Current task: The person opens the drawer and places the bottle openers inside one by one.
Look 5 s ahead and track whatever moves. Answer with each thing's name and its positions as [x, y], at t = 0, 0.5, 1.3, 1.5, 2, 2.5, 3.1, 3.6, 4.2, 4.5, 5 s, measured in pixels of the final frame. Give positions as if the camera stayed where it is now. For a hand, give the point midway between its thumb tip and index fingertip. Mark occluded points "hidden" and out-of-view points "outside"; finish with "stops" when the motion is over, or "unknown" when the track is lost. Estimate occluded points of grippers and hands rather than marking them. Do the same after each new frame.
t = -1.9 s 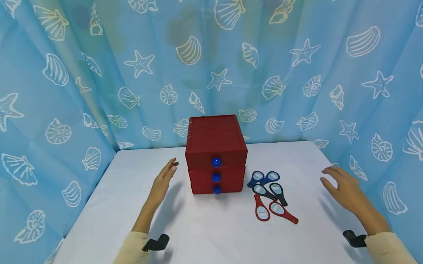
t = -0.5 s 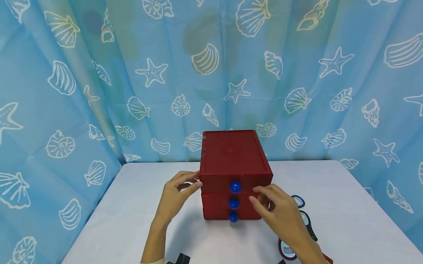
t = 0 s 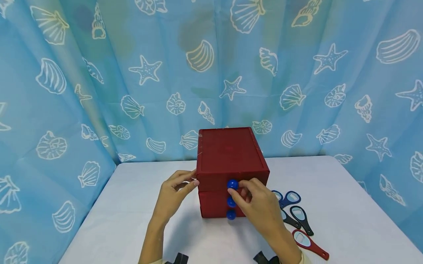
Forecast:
red top drawer with blue knob: [233, 182] [234, 185] [234, 188] [234, 191] [235, 195] stops
red bottle opener: [309, 244] [309, 244] [309, 244] [309, 244] [309, 244] [309, 244] [309, 244] [309, 244] [315, 246] [320, 238] [327, 221]
right hand: [236, 189] [238, 193] [238, 198] [238, 202] [240, 210] [242, 216] [318, 239] [326, 249] [329, 252] [336, 245] [342, 231]

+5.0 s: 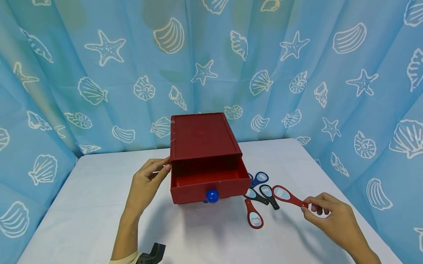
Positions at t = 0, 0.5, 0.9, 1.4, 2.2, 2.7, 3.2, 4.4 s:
red bottle opener: [290, 197] [286, 183] [279, 175] [262, 165] [237, 163] [229, 162] [214, 181] [214, 181]
right hand: [302, 204] [300, 191] [294, 183] [279, 173] [255, 168] [247, 168] [249, 168] [259, 210]

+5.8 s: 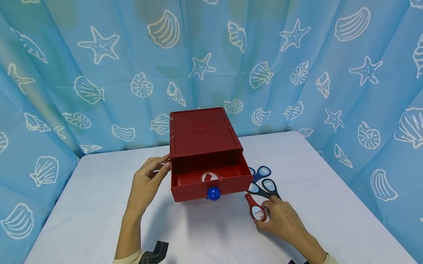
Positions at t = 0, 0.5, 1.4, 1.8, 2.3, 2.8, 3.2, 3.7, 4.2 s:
red bottle opener: [256, 208] [259, 206] [272, 194] [276, 190] [278, 184] [279, 180] [278, 175] [271, 168] [265, 166]
right hand: [260, 214] [263, 211] [276, 199] [280, 196] [282, 191] [284, 188] [283, 183] [276, 177] [271, 175]

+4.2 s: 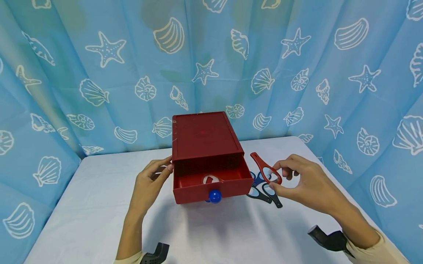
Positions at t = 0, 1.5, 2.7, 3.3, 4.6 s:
red bottle opener: [266, 169] [231, 167] [227, 169] stops
right hand: [272, 178] [246, 166] [252, 167] [254, 171] [252, 167]

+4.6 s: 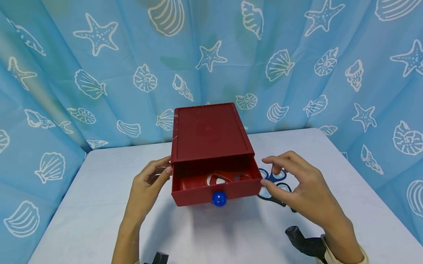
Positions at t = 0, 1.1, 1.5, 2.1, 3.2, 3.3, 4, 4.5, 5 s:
red top drawer with blue knob: [216, 186] [216, 182] [216, 180] [215, 177] [214, 173] [214, 172] [213, 167] stops
right hand: [264, 172] [263, 168] [263, 166] [261, 163] [260, 158] [259, 158] [258, 154] [252, 164] [223, 188]

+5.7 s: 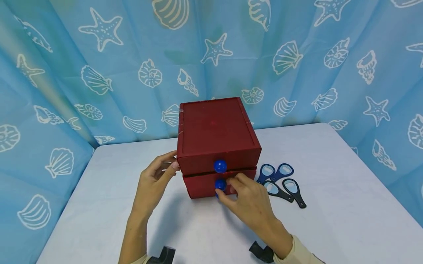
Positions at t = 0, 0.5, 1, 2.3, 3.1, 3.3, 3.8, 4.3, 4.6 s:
red middle drawer with blue knob: [219, 182] [220, 186] [221, 191] [222, 201] stops
right hand: [225, 189] [226, 197] [227, 205] [229, 225] [251, 203] [285, 167] [296, 175] [297, 188] [297, 190]

